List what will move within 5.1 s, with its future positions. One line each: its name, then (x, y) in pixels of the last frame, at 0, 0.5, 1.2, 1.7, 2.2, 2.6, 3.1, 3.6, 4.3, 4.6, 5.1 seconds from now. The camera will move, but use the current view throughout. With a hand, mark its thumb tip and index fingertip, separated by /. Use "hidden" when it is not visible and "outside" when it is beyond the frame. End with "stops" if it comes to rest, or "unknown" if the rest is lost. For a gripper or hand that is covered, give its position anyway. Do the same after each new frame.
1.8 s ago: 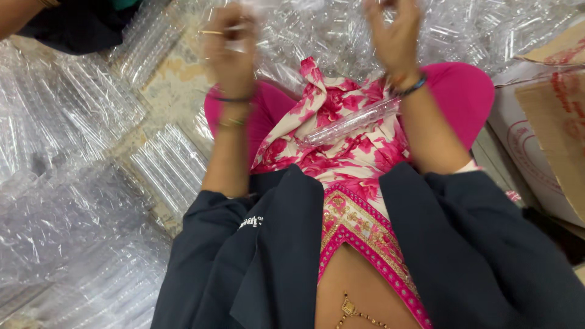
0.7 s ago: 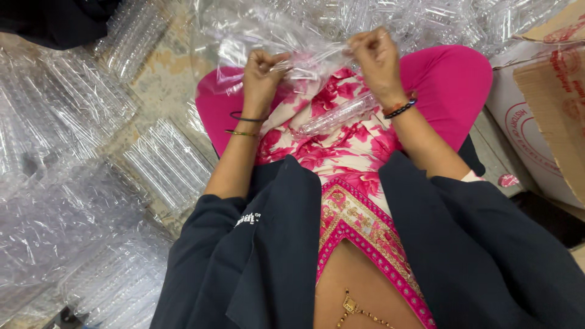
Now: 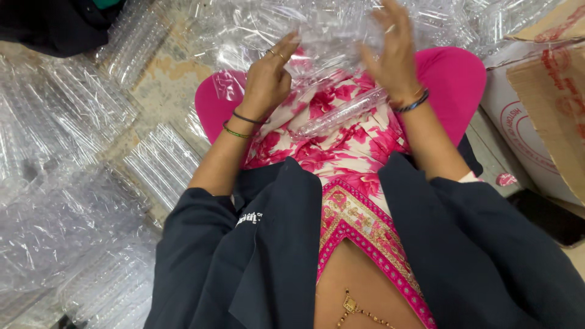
clear plastic bag: (306, 46) (352, 55) (290, 51) (324, 85) (280, 19) (323, 22) (384, 40) (390, 43) (346, 16) (361, 27) (353, 58)
long stack of clear plastic cups: (341, 113) (341, 113) (341, 113) (347, 106) (303, 44) (360, 35) (377, 43) (392, 69) (378, 21) outside (368, 16)
left hand: (286, 73)/(304, 41) (391, 134)/(432, 119) (255, 31)/(238, 4) (315, 137)/(306, 106) (314, 57)/(304, 28) (301, 50)/(307, 39) (327, 33)/outside (338, 40)/(359, 3) (364, 83)/(404, 64) (361, 142)/(383, 123) (336, 94)/(334, 86)
right hand: (362, 44)/(372, 25) (295, 22)/outside (346, 70)/(335, 60) (375, 86)/(384, 78) (323, 75)/(329, 41) (341, 71)/(361, 37) (353, 76)/(378, 45) (382, 120)/(398, 92) (360, 59)/(357, 41) (369, 16)/outside (365, 42)/(363, 14)

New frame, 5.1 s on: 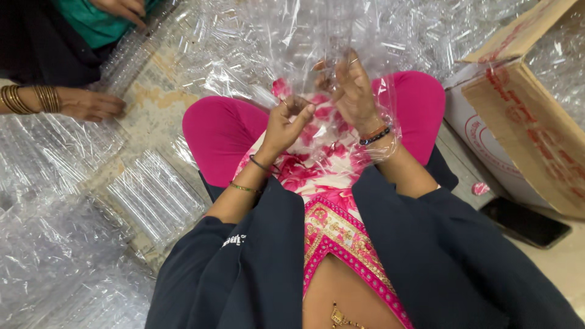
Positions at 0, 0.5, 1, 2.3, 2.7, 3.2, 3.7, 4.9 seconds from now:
clear plastic bag: (329, 82) (302, 136) (295, 127) (294, 140) stops
long stack of clear plastic cups: (338, 46) (310, 116) (299, 107) stops
short stack of clear plastic cups: hidden hidden hidden (316, 78) (321, 82) (315, 95) (315, 101) (333, 131)
left hand: (316, 115)/(313, 108) (312, 181)/(305, 179) (297, 123)/(294, 104) (300, 60)/(317, 60) (302, 91)/(302, 63) (301, 82)/(317, 70) (306, 91)/(321, 81) (336, 126)/(341, 113)
right hand: (338, 68)/(335, 46) (339, 173)/(333, 149) (377, 59)/(387, 36) (325, 109)/(319, 90) (340, 72)/(329, 61) (333, 88)/(307, 82) (317, 109)/(318, 91) (357, 72)/(352, 65)

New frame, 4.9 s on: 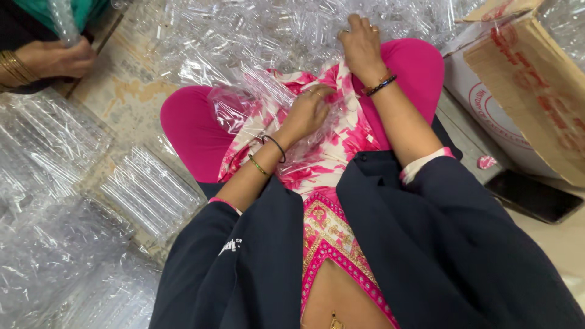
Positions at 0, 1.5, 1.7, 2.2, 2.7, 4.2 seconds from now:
short stack of clear plastic cups: (324, 110) (332, 108) (328, 109) (286, 91) (270, 80) (278, 74)
small clear plastic cup: hidden (376, 78) (349, 98) hidden hidden hidden
small clear plastic cup: hidden hidden hidden (339, 49) (327, 40) (301, 77)
left hand: (328, 104)/(332, 89) (343, 114)/(337, 93) (343, 115)/(337, 88) (296, 92)/(294, 72) (285, 71)/(276, 64) (297, 80)/(284, 55)
right hand: (347, 41)/(341, 33) (379, 86)/(386, 68) (355, 101)/(359, 82) (322, 48)/(333, 34) (312, 48)/(324, 19) (315, 78)/(309, 68)

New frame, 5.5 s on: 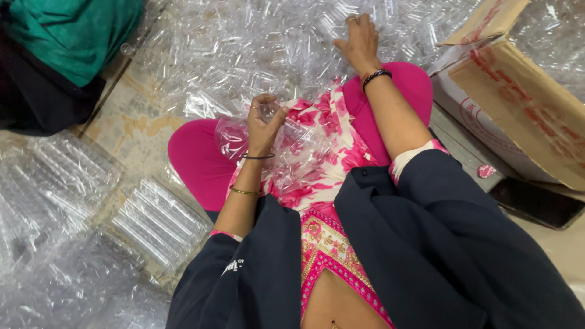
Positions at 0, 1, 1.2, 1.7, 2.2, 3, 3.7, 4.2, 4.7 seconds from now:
short stack of clear plastic cups: (267, 111) (266, 107) (251, 133) (272, 109) (276, 103) (283, 136) (274, 131) (282, 134) (304, 145)
small clear plastic cup: hidden hidden hidden (345, 62) (311, 106) (327, 110) (356, 104) (316, 132) (329, 139)
left hand: (285, 109)/(272, 99) (267, 94)/(269, 94) (236, 107)/(248, 108) (285, 99)/(281, 94) (290, 107)/(280, 87) (290, 147)/(293, 111) (299, 137)/(291, 118) (304, 140)/(290, 122) (317, 153)/(303, 119)
right hand: (330, 38)/(344, 13) (358, 33)/(359, 27) (341, 59)/(342, 42) (340, 73)/(335, 47) (325, 118)/(310, 91) (337, 124)/(327, 96) (352, 110)/(350, 88) (320, 149)/(327, 124) (330, 146)/(329, 121)

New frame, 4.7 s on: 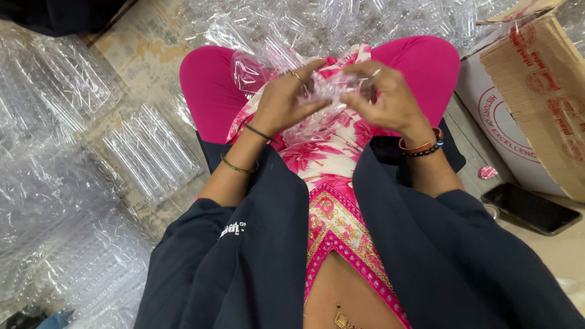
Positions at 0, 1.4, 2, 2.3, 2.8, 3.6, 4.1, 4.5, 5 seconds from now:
short stack of clear plastic cups: (318, 90) (327, 35) (306, 43) (309, 59) (320, 104) (326, 112) (318, 107) (307, 116) (307, 116)
small clear plastic cup: hidden hidden (326, 51) (337, 58) (355, 61) hidden hidden hidden hidden
left hand: (329, 105)/(323, 63) (318, 29)/(329, 27) (307, 42)/(308, 37) (315, 70)/(311, 55) (325, 101)/(324, 73) (335, 117)/(339, 94) (321, 96)/(320, 76) (312, 49)/(307, 31) (298, 50)/(303, 50)
right hand: (345, 93)/(350, 67) (322, 52)/(334, 35) (324, 56)/(331, 45) (337, 57)/(343, 48) (353, 68)/(355, 56) (330, 34)/(343, 7) (322, 27)/(318, 15) (308, 64)/(309, 36) (314, 66)/(322, 48)

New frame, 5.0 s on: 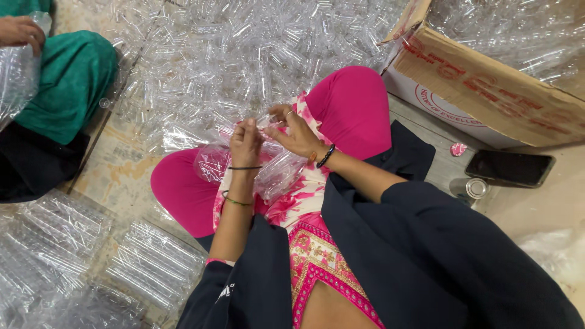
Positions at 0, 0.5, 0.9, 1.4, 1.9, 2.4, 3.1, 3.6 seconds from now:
short stack of clear plastic cups: (281, 174) (281, 174) (292, 166) (288, 167) (298, 166) (288, 164) (279, 170) (279, 170)
small clear plastic cup: (267, 123) (270, 129) (314, 103) (310, 132) hidden hidden hidden hidden
small clear plastic cup: hidden hidden hidden hidden hidden hidden (253, 118) (266, 111)
left hand: (251, 121)/(255, 119) (261, 124)/(265, 116) (297, 150)/(287, 134) (292, 158)/(283, 134) (315, 147)/(307, 126) (295, 145)/(284, 127) (237, 109)/(247, 99) (249, 111)/(249, 93)
right hand: (269, 131)/(269, 114) (277, 128)/(270, 123) (308, 111)/(311, 88) (311, 133)/(307, 122) (295, 130)/(305, 111) (241, 96)/(230, 85) (267, 112)/(262, 111) (272, 118)/(277, 98)

